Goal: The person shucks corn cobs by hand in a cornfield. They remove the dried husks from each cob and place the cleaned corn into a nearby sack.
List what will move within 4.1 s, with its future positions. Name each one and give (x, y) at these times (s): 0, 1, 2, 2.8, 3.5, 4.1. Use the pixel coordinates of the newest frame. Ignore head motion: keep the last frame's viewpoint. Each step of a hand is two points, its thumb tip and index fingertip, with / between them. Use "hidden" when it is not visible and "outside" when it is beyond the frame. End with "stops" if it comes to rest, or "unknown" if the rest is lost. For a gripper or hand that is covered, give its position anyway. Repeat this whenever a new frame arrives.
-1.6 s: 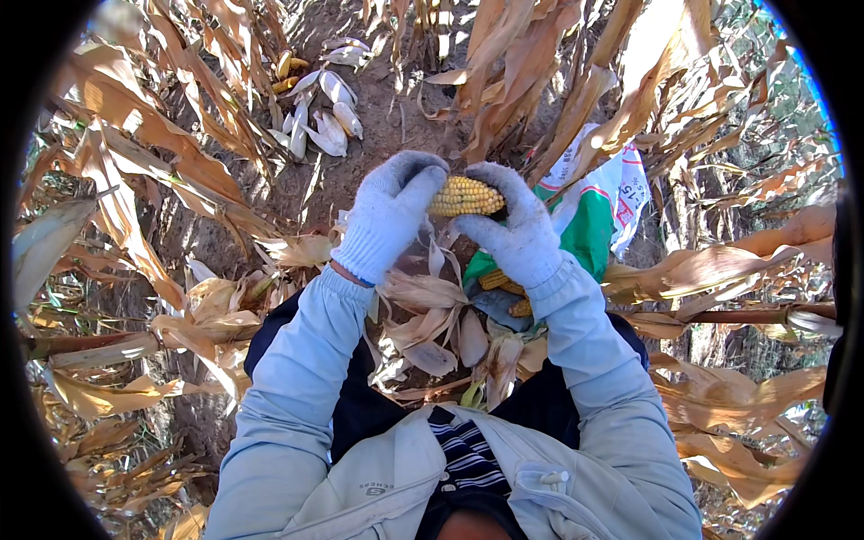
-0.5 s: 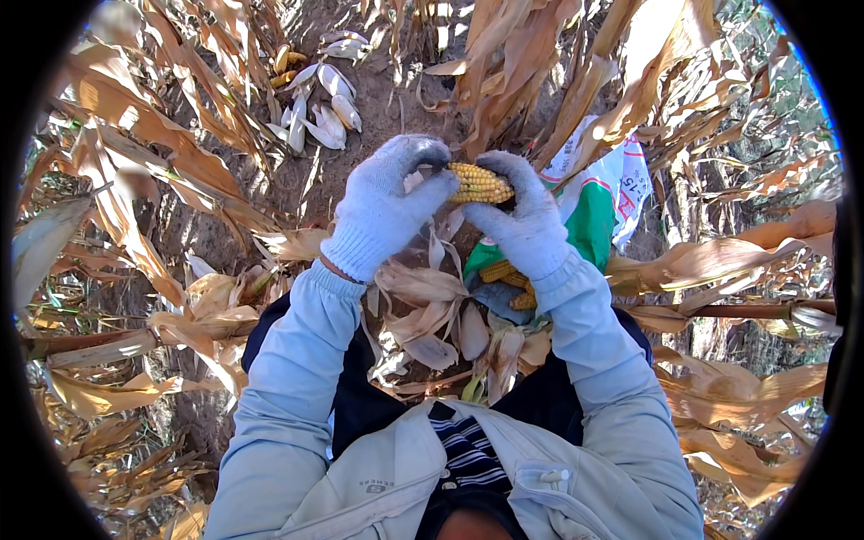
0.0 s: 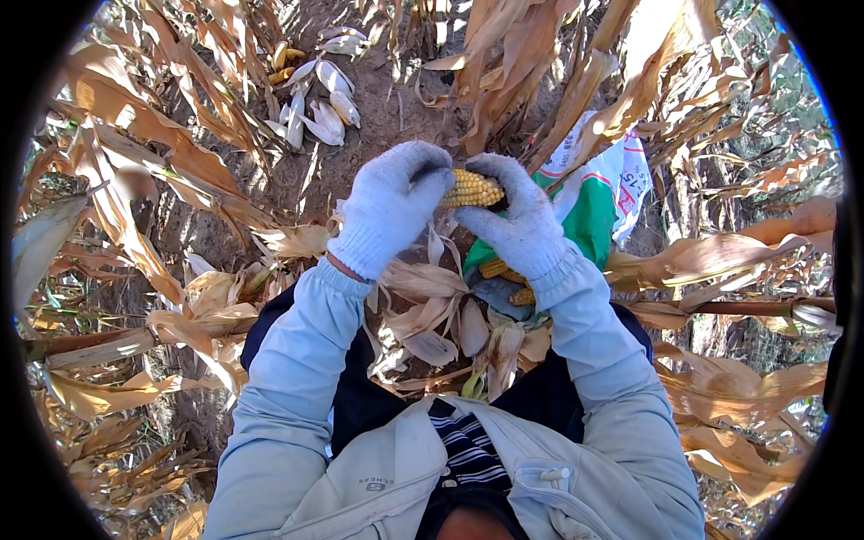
shucked yellow corn cob: (464, 189) (473, 187) (471, 186) (478, 183) (476, 185) (488, 168)
left hand: (453, 185)/(446, 163) (404, 155)/(400, 144) (449, 176)/(449, 164) (458, 188)/(458, 166) (454, 185)/(452, 167) (426, 147)/(419, 133)
right hand: (462, 216)/(474, 166) (469, 212)/(483, 167) (467, 211)/(477, 167) (474, 210)/(490, 163) (468, 214)/(486, 166) (488, 200)/(508, 154)

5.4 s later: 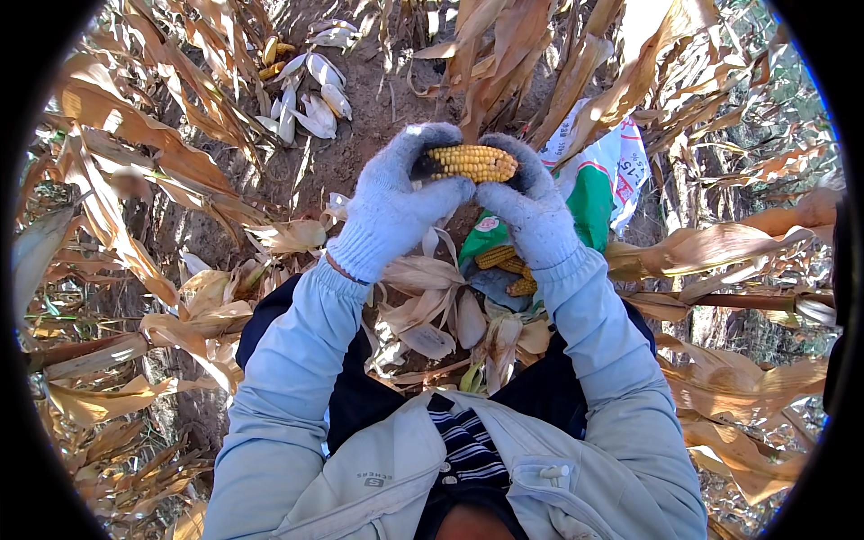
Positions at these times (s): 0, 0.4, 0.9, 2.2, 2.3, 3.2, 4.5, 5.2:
shucked yellow corn cob: (473, 163) (462, 177) (469, 186) (484, 171) (479, 171) (482, 173) (471, 198) (471, 183)
left hand: (472, 188)/(454, 138) (476, 196)/(470, 154) (460, 178)/(459, 164) (456, 170)/(443, 149) (451, 163)/(439, 140) (393, 136)/(389, 130) (460, 191)/(459, 177) (400, 152)/(392, 133)
right hand: (481, 191)/(484, 142) (469, 199)/(480, 155) (455, 210)/(471, 162) (482, 185)/(490, 139) (476, 188)/(488, 138) (484, 198)/(499, 133) (463, 213)/(471, 144) (474, 208)/(491, 132)

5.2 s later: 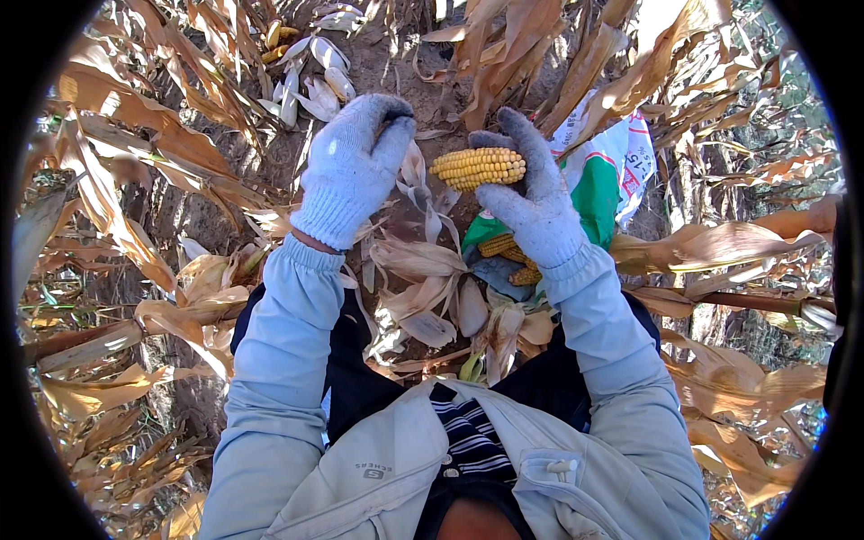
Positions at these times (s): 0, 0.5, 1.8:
shucked yellow corn cob: (479, 167) (466, 161) (545, 240)
left hand: (407, 133)/(398, 114) (474, 173)/(452, 138) (395, 112)/(390, 108)
right hand: (482, 193)/(501, 116) (475, 191)/(477, 142) (545, 238)/(538, 250)

